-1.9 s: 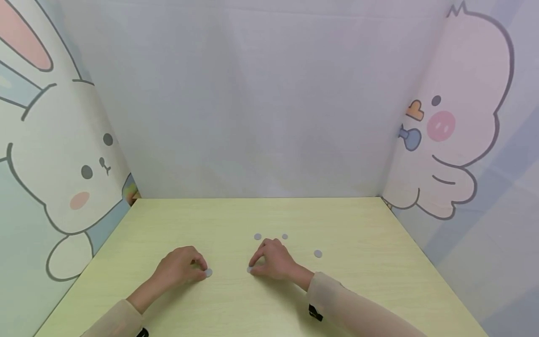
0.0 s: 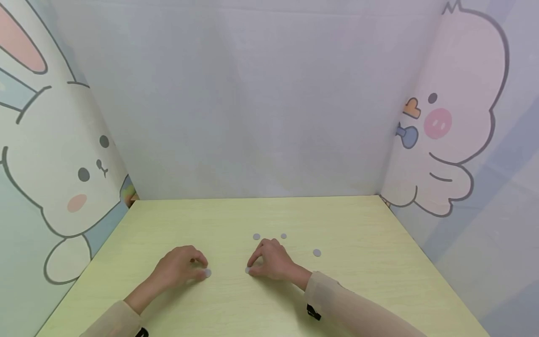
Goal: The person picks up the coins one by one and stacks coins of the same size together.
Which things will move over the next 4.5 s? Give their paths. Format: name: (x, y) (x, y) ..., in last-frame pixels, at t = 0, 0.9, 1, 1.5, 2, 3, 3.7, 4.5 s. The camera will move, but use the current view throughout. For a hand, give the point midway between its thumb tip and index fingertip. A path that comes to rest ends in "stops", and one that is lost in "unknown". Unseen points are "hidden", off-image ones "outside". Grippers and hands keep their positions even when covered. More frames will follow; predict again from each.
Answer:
left hand: (205, 275) (226, 268) (228, 269) (236, 272) (240, 275) (245, 274) stops

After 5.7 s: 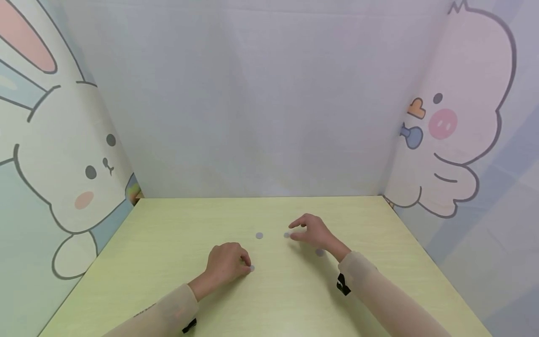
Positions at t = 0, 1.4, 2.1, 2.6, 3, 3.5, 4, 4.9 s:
small silver coin: (286, 235) (286, 235) (285, 235) (285, 236) (285, 236) (283, 242) (276, 249) (258, 264)
right hand: (291, 235) (287, 238) (287, 238) (285, 239) (285, 239) (283, 246) (276, 253) (258, 267)

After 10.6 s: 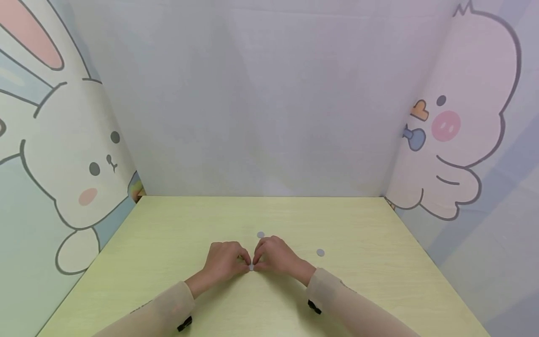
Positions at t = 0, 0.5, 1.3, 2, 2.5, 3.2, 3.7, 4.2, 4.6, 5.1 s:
large silver coin: (260, 235) (260, 235) (260, 235) (260, 235) (260, 235) (260, 235) (260, 234) (260, 235) (263, 237) (269, 241)
right hand: (252, 271) (252, 271) (252, 271) (259, 260) (265, 241) (261, 238) (260, 236) (260, 237) (263, 240) (269, 245)

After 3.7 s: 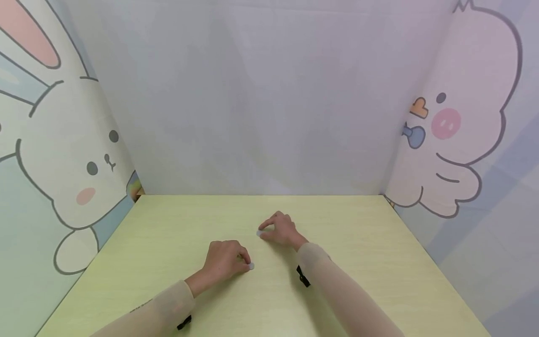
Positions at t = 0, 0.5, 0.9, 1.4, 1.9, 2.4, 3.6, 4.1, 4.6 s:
large silver coin: (259, 233) (260, 234) (263, 236) (269, 240) (273, 246) (278, 251) (282, 263) stops
right hand: (259, 235) (259, 236) (263, 239) (268, 243) (273, 249) (277, 255) (283, 268) stops

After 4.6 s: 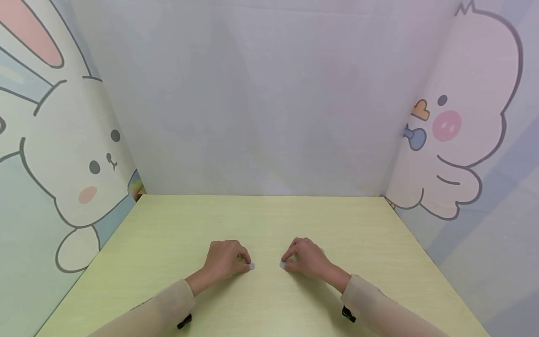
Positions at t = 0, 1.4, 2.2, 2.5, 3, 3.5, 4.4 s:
left hand: (249, 271) (264, 265) (277, 261) (277, 264) (278, 265) (279, 267) (283, 268)

